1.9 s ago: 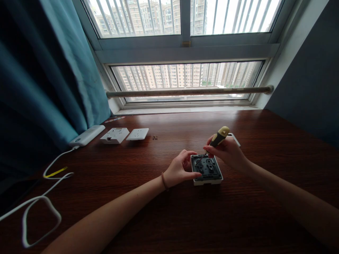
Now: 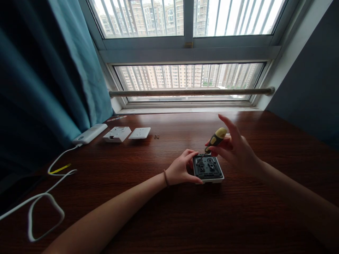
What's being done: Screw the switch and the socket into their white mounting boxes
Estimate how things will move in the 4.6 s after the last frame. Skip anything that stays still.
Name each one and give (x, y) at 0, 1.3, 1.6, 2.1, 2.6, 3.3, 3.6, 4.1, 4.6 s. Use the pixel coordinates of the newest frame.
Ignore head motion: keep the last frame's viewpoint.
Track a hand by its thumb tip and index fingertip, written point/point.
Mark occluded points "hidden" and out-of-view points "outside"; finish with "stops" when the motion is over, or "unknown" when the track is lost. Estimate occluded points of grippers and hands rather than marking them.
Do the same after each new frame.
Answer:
yellow and black screwdriver: (215, 141) (206, 139) (208, 141) (212, 140) (209, 138) (208, 142) (213, 140) (209, 140) (209, 139)
right hand: (212, 149)/(218, 117) (208, 138)/(203, 126) (210, 136)/(207, 126) (210, 137)/(214, 129) (217, 132)/(208, 119) (218, 137)/(206, 122) (210, 137)/(215, 124) (211, 139)/(210, 127) (216, 133)/(208, 125)

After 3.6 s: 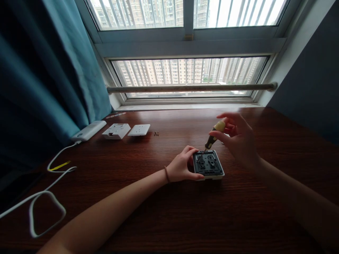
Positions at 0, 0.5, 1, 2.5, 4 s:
right hand: (210, 133)/(216, 120) (211, 136)/(211, 123) (217, 129)/(209, 121) (210, 134)/(211, 118) (214, 133)/(208, 116)

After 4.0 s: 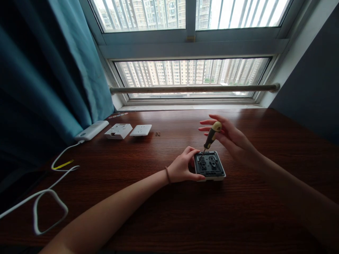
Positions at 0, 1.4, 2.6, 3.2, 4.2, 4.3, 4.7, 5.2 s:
yellow and black screwdriver: (211, 137) (211, 139) (211, 138) (208, 138) (211, 137) (211, 137) (213, 136) (235, 135)
right hand: (216, 134)/(209, 117) (214, 141)/(207, 122) (204, 144)/(215, 128) (212, 142)/(208, 123) (208, 147)/(206, 136) (204, 147)/(210, 139) (203, 140)/(218, 138) (235, 130)/(235, 136)

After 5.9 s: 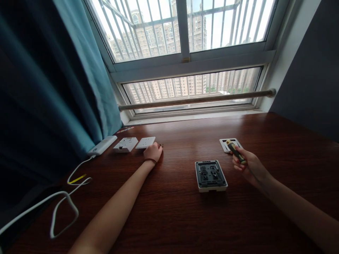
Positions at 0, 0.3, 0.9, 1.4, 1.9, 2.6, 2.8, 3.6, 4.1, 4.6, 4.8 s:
yellow and black screwdriver: (237, 154) (237, 155) (241, 152) (236, 155) (236, 159) (228, 167) (228, 167) (215, 147) (191, 137) (198, 142) (198, 143)
small metal screw: hidden hidden (184, 147) (222, 162) (221, 164) hidden hidden hidden (218, 156) (218, 170) (219, 169)
left hand: (162, 147)/(159, 148) (160, 146)/(158, 148) (183, 148)/(181, 151) (227, 163)/(223, 166) (223, 166)/(221, 167) (216, 164)/(216, 162) (214, 162)/(215, 161) (204, 142)/(206, 138) (202, 142)/(206, 141) (208, 151)/(208, 150) (209, 151)/(208, 150)
right hand: (235, 148)/(234, 154) (235, 148)/(234, 154) (230, 156)/(234, 156) (225, 162)/(225, 161) (221, 165)/(220, 164) (219, 169)/(225, 174) (219, 169)/(224, 175) (217, 160)/(213, 152) (220, 165)/(216, 158) (220, 172)/(218, 170) (220, 171)/(218, 170)

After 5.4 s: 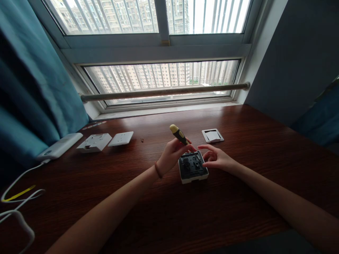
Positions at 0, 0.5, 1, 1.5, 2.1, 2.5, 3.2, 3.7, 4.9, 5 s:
yellow and black screwdriver: (181, 137) (187, 134) (186, 132) (186, 133) (186, 132) (185, 130) (191, 136) (200, 129) (188, 129) (189, 129)
left hand: (192, 146)/(191, 144) (198, 146)/(193, 143) (196, 143)/(195, 139) (198, 143)/(191, 141) (197, 143)/(195, 139) (194, 139)/(191, 137) (200, 146)/(194, 142) (202, 141)/(207, 134) (199, 136)/(196, 135) (199, 137)/(197, 136)
right hand: (203, 167)/(198, 148) (203, 179)/(196, 148) (203, 173)/(196, 146) stops

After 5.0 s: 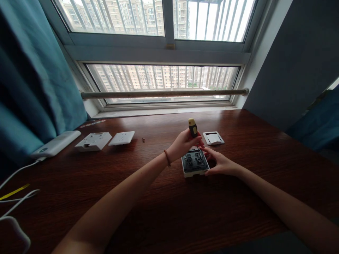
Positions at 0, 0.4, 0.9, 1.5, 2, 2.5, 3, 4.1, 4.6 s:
yellow and black screwdriver: (194, 131) (178, 120) (189, 144) (189, 141) (190, 130) (191, 130) (192, 131) (195, 133) (199, 133)
left hand: (204, 139)/(201, 138) (186, 127)/(182, 128) (194, 153)/(189, 152) (196, 148)/(189, 149) (201, 135)/(196, 133) (201, 136)/(196, 134) (203, 137)/(198, 136) (204, 141)/(198, 138) (204, 142)/(206, 136)
right hand: (206, 174)/(199, 148) (202, 163)/(201, 149) (203, 161)/(199, 161) (202, 168)/(204, 143) (203, 174)/(199, 145) stops

